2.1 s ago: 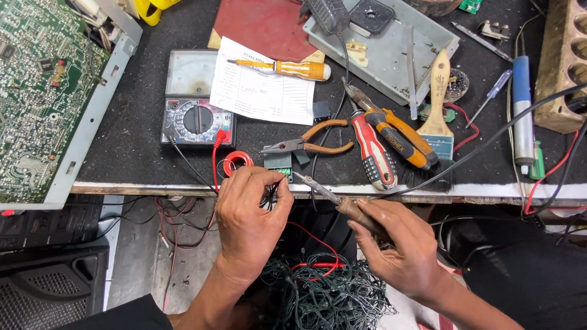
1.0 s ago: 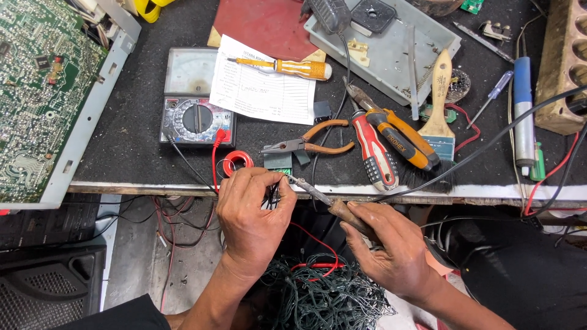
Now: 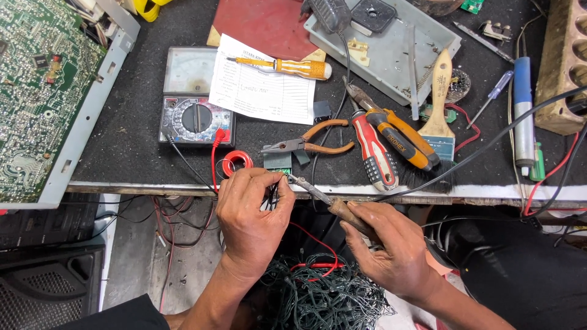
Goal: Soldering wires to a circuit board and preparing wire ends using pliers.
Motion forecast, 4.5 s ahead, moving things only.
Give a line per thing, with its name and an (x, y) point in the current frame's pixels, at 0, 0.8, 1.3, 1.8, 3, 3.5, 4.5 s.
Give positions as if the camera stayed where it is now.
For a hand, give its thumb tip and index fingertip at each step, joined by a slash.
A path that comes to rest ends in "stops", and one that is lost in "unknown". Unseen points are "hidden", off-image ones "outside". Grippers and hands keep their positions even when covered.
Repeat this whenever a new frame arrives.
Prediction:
soldering iron with wooden handle: (339, 208) (339, 209) (337, 209) (337, 171) (309, 130) (361, 168) (361, 177)
dark green string-light wires: (271, 196) (271, 195) (271, 196) (269, 197) (268, 199) (269, 205) (254, 228)
left hand: (278, 177)/(278, 179) (280, 176)/(279, 178) (281, 176)/(279, 179) (281, 177)/(280, 176) (280, 179)/(281, 179) (271, 192)/(270, 188) (223, 208)/(238, 199)
right hand: (343, 225)/(353, 207) (344, 226)/(354, 209) (341, 227)/(351, 209) (337, 204)/(326, 194) (306, 173)/(300, 170) (338, 207)/(339, 198) (338, 207)/(340, 200)

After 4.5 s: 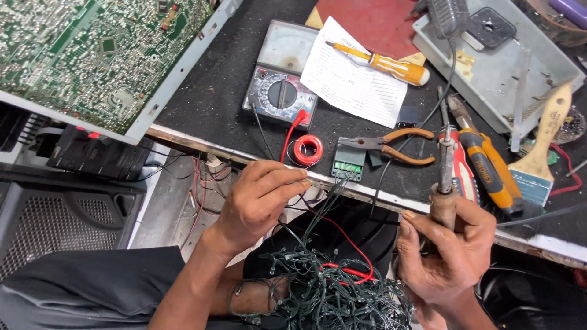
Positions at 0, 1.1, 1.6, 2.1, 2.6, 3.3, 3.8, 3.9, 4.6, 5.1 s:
soldering iron with wooden handle: (444, 196) (419, 170) (406, 155) (387, 143) (388, 143) (405, 140) (405, 141) (403, 140) stops
dark green string-light wires: (316, 215) (344, 207) (338, 187) (335, 190) (334, 188) (332, 205) (331, 196) (330, 195) (340, 194) (336, 186)
left hand: (291, 188)/(308, 183) (359, 175)/(366, 165) (351, 173)/(356, 171) (347, 173)/(351, 176) (349, 180)/(344, 174) (312, 193)/(318, 190) (354, 179)/(360, 168) (353, 179)/(359, 170) (347, 177)/(354, 173) (352, 173)/(347, 175)
right hand: (407, 220)/(412, 213) (396, 198)/(400, 192) (383, 184)/(387, 177) (368, 177)/(374, 164) (370, 174)/(374, 170) (392, 176)/(381, 170) stops

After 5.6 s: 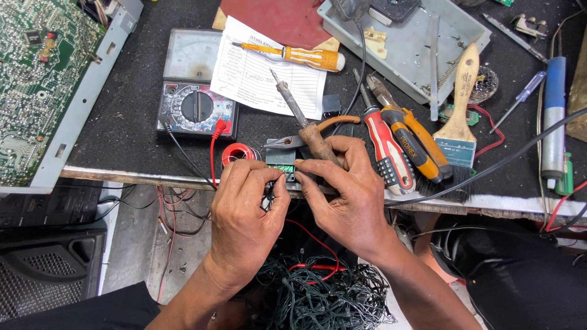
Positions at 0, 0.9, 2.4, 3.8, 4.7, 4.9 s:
dark green string-light wires: (269, 192) (273, 194) (268, 204) (260, 201) stops
left hand: (278, 175)/(277, 176) (268, 188)/(263, 179) (266, 191)/(265, 183) (279, 187)/(280, 187) (282, 190)/(282, 193) (283, 190)/(282, 193)
right hand: (300, 172)/(299, 162) (296, 173)/(297, 167) (296, 172)/(296, 166) (297, 172)/(297, 166) (321, 181)/(306, 178) (315, 177)/(299, 177)

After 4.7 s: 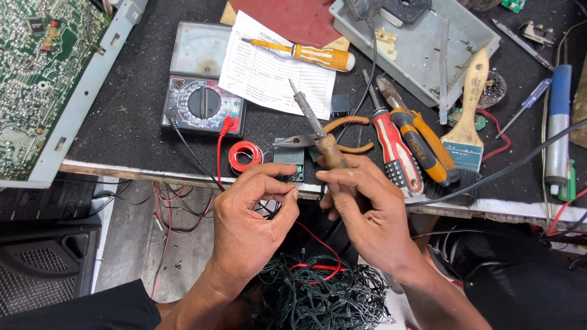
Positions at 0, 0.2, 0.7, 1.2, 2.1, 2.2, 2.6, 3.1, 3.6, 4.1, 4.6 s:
soldering iron with wooden handle: (327, 145) (317, 144) (329, 153) (357, 201) (364, 214) stops
right hand: (333, 183)/(318, 180) (328, 179)/(310, 179) (341, 193)/(319, 189) (359, 229)/(375, 197) (371, 232)/(377, 214) stops

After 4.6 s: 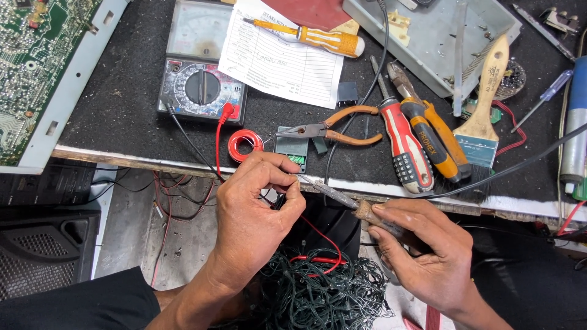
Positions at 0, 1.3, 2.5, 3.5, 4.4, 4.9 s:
soldering iron with wooden handle: (364, 211) (363, 210) (393, 204) (411, 203) (393, 207) (384, 198)
left hand: (292, 183)/(293, 189) (293, 182)/(293, 189) (269, 170)/(267, 174) (269, 179)/(276, 176) (295, 173)/(296, 168) (288, 169)/(288, 165)
right hand: (372, 228)/(377, 210) (370, 229)/(375, 209) (402, 226)/(410, 205) (422, 235)/(407, 225) (408, 239)/(389, 228) (395, 230)/(377, 219)

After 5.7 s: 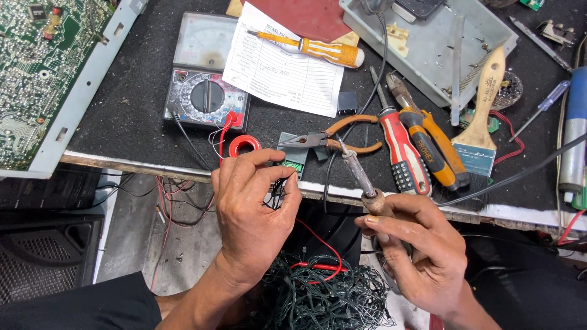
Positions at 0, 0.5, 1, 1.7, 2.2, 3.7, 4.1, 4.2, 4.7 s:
soldering iron with wooden handle: (375, 202) (381, 203) (366, 202) (358, 200) (356, 197) (522, 162) outside outside outside
right hand: (385, 230)/(371, 222) (404, 232)/(405, 216) (377, 228)/(375, 208) (371, 226)/(366, 205) (372, 233)/(364, 208) (528, 189)/(564, 164) outside outside outside

